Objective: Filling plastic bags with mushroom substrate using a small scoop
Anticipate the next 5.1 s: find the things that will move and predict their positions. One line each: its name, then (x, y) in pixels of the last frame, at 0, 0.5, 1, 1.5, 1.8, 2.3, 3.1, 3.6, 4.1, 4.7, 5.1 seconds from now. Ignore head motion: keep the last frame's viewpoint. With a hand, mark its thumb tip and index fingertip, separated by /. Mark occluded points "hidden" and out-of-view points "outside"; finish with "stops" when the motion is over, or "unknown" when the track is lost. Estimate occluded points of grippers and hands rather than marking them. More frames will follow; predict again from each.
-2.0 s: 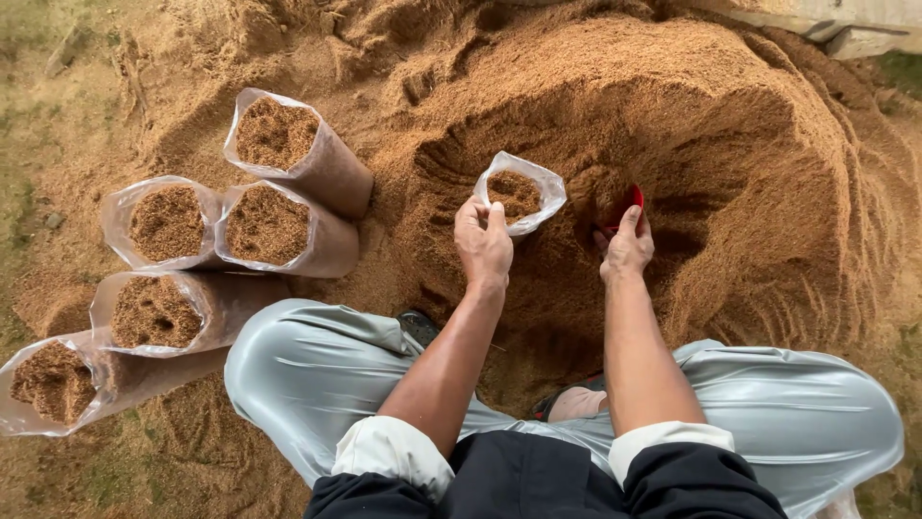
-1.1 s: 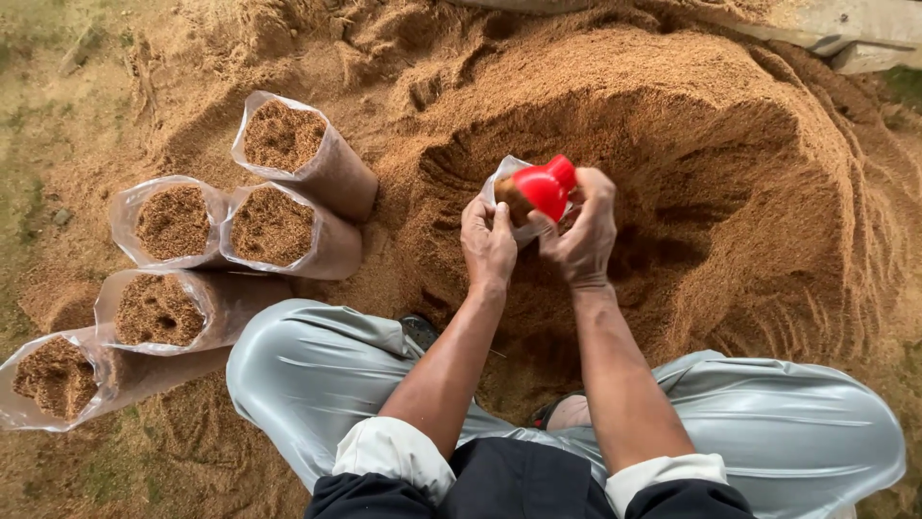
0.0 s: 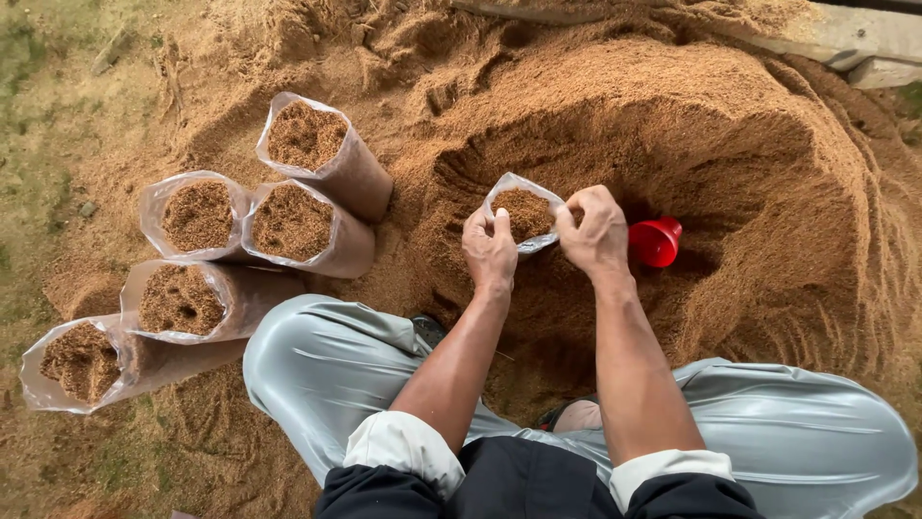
left hand: (503, 217)/(503, 234) (506, 215)/(507, 233) (497, 211)/(509, 224) (496, 208)/(510, 218) (502, 211)/(506, 211) (503, 229)/(499, 234) (491, 208)/(490, 219) (499, 209)/(496, 219) (506, 212)/(504, 223) (499, 219)/(496, 231) (502, 212)/(500, 224)
right hand: (563, 213)/(569, 217) (530, 255)/(525, 249) (524, 241)/(509, 242) (531, 244)/(518, 250) (516, 215)/(504, 220) (550, 189)/(556, 194) (517, 274)/(517, 250) (525, 265)/(515, 243) (515, 244)/(511, 210) (516, 245)/(521, 234) (513, 267)/(507, 220)

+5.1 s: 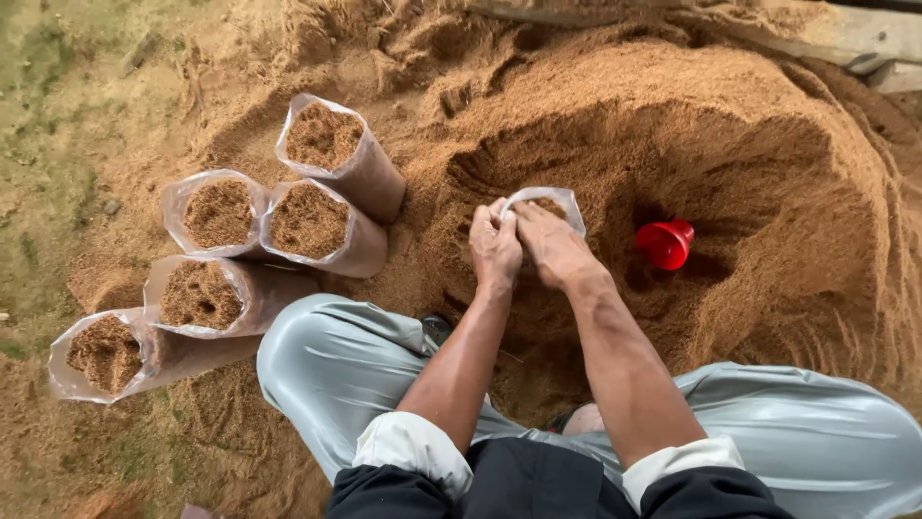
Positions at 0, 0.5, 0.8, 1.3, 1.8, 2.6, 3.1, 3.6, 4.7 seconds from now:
red plastic funnel scoop: (664, 244) (664, 244) (664, 244) (664, 244) (664, 244) (664, 244) (675, 226) (665, 213) (567, 189)
right hand: (522, 271)/(517, 225) (536, 266)/(535, 264) (521, 236)/(514, 221) (533, 272)/(528, 256) (531, 263)/(527, 220) (594, 212)/(602, 188) (676, 240)/(700, 227) (647, 221)/(680, 209) (558, 206)/(594, 170)

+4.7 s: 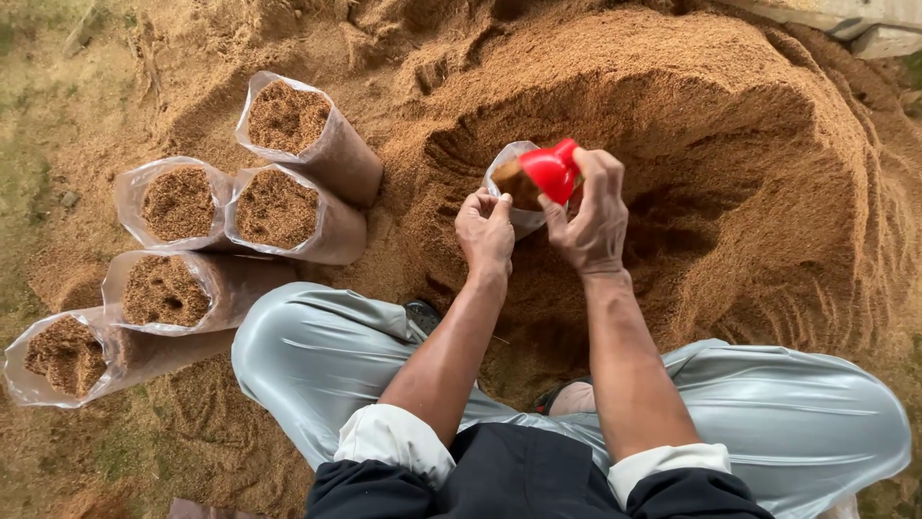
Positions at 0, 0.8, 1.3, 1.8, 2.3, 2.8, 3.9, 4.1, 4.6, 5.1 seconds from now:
red plastic funnel scoop: (550, 169) (657, 201) stops
left hand: (506, 199)/(502, 204) (497, 207)/(492, 217) (491, 206)/(492, 218) (496, 210)/(494, 224) (489, 203)/(487, 216) (484, 194)/(485, 203) (485, 202)/(488, 212) (486, 210)/(477, 217) (482, 202)/(482, 209) (490, 207)/(479, 217)
right hand: (542, 185)/(578, 146) (584, 180)/(591, 192) (520, 253)/(519, 215) (508, 230)/(501, 197) (515, 242)/(517, 234) (512, 245)/(499, 210) (501, 218)/(495, 203) (514, 251)/(514, 215) (502, 236)/(494, 221) (528, 241)/(527, 216)

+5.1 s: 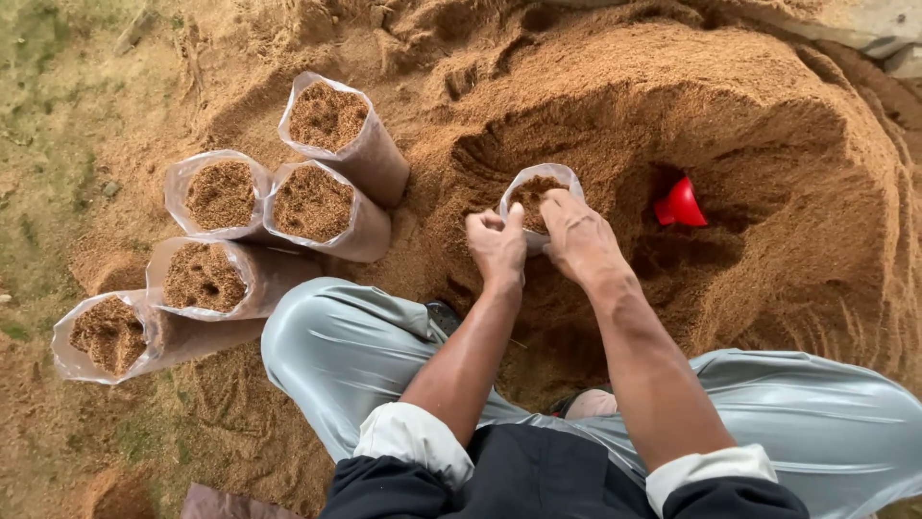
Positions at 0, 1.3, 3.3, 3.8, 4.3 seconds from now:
clear plastic bag of substrate: (540, 206) (555, 208) (557, 187) (585, 166) (663, 58)
left hand: (514, 208)/(503, 217) (510, 209)/(510, 213) (360, 467)/(366, 472) (335, 388)/(341, 385) (332, 315)/(344, 303)
right hand: (550, 244)/(550, 219) (532, 229)/(523, 225) (518, 274)/(530, 260) (523, 286)/(528, 273) (646, 168)/(650, 161)

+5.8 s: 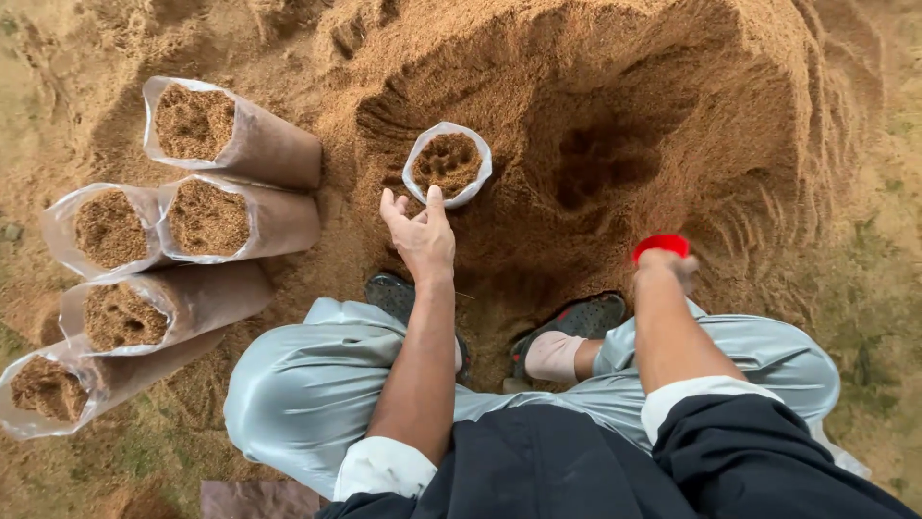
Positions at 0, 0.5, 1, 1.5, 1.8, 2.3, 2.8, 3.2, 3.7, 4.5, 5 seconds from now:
red plastic funnel scoop: (661, 248) (613, 219) (584, 190) (499, 157) (483, 158) (583, 175) (588, 227) stops
clear plastic bag of substrate: (447, 166) (438, 185) (421, 189) (405, 191) (393, 194) (393, 200) (395, 205) (414, 211) (417, 206) (403, 210) (404, 213)
left hand: (435, 188)/(386, 191) (451, 208)/(428, 196) (471, 209)/(453, 191) (473, 207)/(430, 174) (477, 207)/(431, 179) (442, 201)/(432, 208) (429, 211)/(433, 218) (443, 199)/(443, 215) (434, 202)/(436, 217) (431, 205)/(430, 206) (436, 208)/(438, 211)
right hand: (668, 256)/(688, 258) (598, 215)/(624, 210) (584, 193)/(591, 185) (490, 170)/(525, 143) (477, 179)/(501, 148) (587, 180)/(615, 183) (492, 190)/(485, 191) (479, 240)/(461, 202) (483, 237)/(464, 189) (471, 228)/(469, 223) (475, 223)/(462, 186)

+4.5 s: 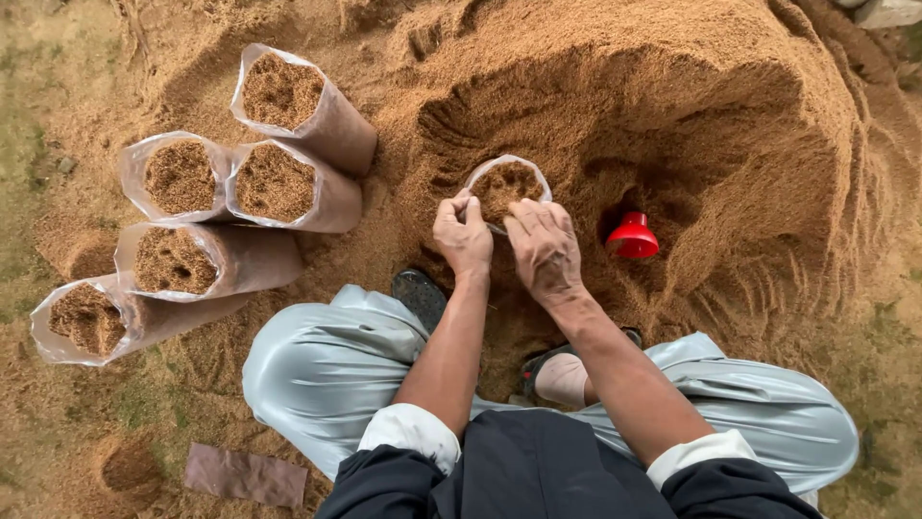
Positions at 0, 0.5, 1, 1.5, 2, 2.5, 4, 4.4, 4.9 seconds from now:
left hand: (473, 199)/(471, 200) (478, 202)/(480, 206) (480, 202)/(472, 202) (480, 204)/(479, 197) (495, 215)/(480, 220) (477, 201)/(478, 207) (485, 207)/(486, 216) (493, 212)/(484, 219) (483, 205)/(485, 211)
right hand: (512, 226)/(509, 221) (515, 222)/(507, 183) (512, 225)/(522, 230) (501, 211)/(489, 192) (531, 217)/(533, 218) (499, 225)/(487, 206) (521, 242)/(516, 181) (532, 221)/(530, 225) (499, 216)/(490, 205)

